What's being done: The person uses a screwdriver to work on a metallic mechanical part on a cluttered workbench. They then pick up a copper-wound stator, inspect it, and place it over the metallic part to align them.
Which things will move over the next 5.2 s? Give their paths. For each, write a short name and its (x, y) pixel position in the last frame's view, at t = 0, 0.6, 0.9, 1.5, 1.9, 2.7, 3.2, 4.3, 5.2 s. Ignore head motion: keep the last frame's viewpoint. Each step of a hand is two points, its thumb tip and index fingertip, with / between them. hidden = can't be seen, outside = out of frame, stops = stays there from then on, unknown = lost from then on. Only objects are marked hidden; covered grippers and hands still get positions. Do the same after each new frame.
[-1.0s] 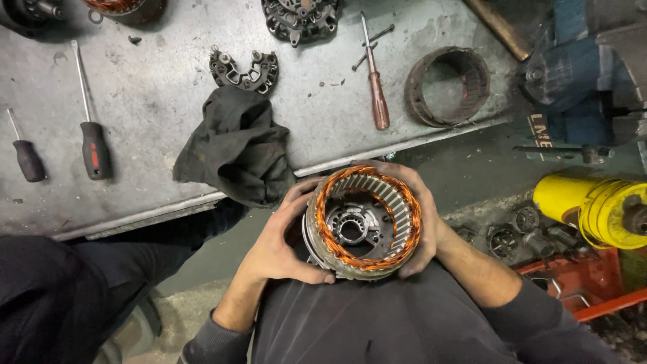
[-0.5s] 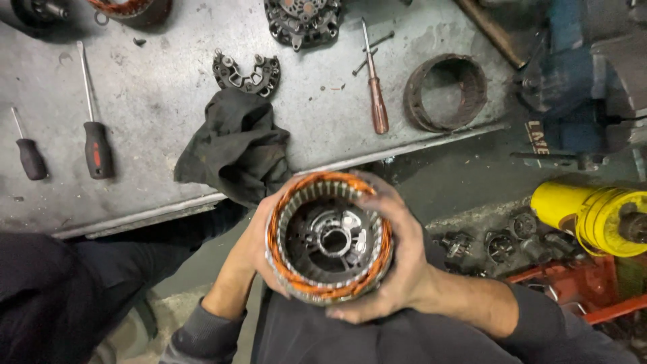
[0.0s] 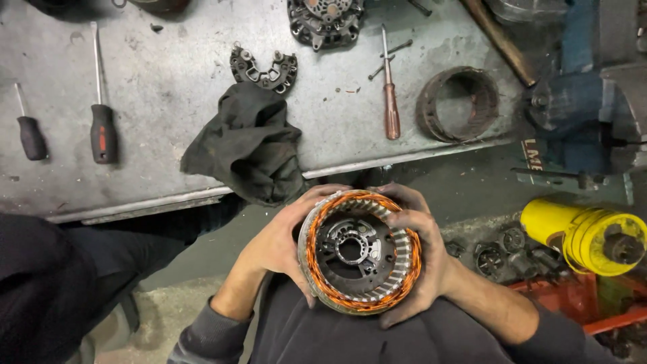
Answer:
alternator housing with copper-wound stator: (359, 252) (360, 253) (364, 253) (366, 248) (365, 250) (361, 239) (360, 245) (363, 243) (405, 241)
left hand: (314, 302)/(345, 200) (320, 312)/(364, 206) (321, 304)/(356, 196) (327, 303)/(367, 204) (320, 302)/(359, 197) (328, 291)/(327, 175) (324, 291)/(328, 186) (326, 311)/(328, 176) (396, 300)/(373, 183)
right hand: (382, 317)/(394, 215) (385, 318)/(399, 231) (387, 314)/(409, 233) (390, 309)/(407, 226) (387, 312)/(410, 230) (383, 296)/(398, 215) (379, 310)/(402, 227) (390, 309)/(412, 221) (446, 291)/(427, 165)

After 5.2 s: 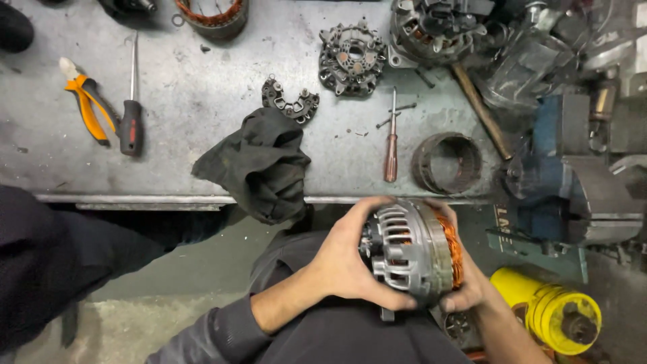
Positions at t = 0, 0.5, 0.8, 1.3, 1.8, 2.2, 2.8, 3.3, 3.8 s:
alternator housing with copper-wound stator: (412, 254) (409, 258) (404, 255) (371, 213) (369, 219) (356, 240) (350, 240) (364, 253) (361, 257)
left hand: (407, 299)/(393, 199) (408, 313)/(386, 211) (403, 310)/(385, 202) (302, 176)/(366, 175) (292, 248)/(320, 170) (317, 280)/(307, 190) (296, 244)/(299, 194) (305, 281)/(335, 199) (315, 224)/(342, 200)
right hand: (444, 302)/(431, 197) (442, 311)/(434, 201) (438, 309)/(438, 202) (431, 253)/(416, 183) (439, 206)/(385, 178) (405, 270)/(378, 172) (394, 276)/(387, 180) (418, 302)/(397, 198) (412, 307)/(389, 213)

